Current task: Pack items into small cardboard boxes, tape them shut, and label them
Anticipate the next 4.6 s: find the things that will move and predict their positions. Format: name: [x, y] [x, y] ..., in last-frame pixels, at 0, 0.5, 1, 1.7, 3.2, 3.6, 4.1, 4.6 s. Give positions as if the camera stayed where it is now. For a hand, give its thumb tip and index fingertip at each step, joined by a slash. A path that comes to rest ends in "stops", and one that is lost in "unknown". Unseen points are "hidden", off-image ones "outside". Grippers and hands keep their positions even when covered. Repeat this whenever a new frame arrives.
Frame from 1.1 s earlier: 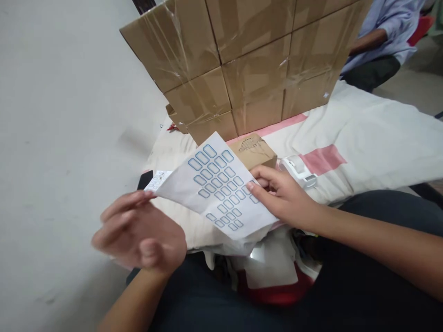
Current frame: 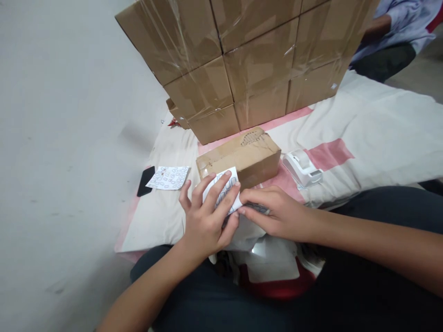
sheet of blue-bordered labels: [226, 196] [228, 196] [233, 194] hidden [289, 134] stops
small cardboard box: [241, 160] [241, 160] [241, 160] [241, 160] [235, 181] [236, 181] [235, 178] [398, 59]
small label sticker: hidden hidden hidden [229, 192] [261, 193] [259, 193] hidden hidden
left hand: [235, 209]/[240, 185] [230, 208]/[239, 185] [220, 196]/[223, 182] [223, 191]/[221, 194] [204, 175]/[204, 160] [205, 175]/[210, 164] [207, 175]/[211, 164] [203, 175]/[197, 156]
right hand: [241, 210]/[242, 216] [242, 210]/[246, 217] [252, 193]/[249, 196] unknown

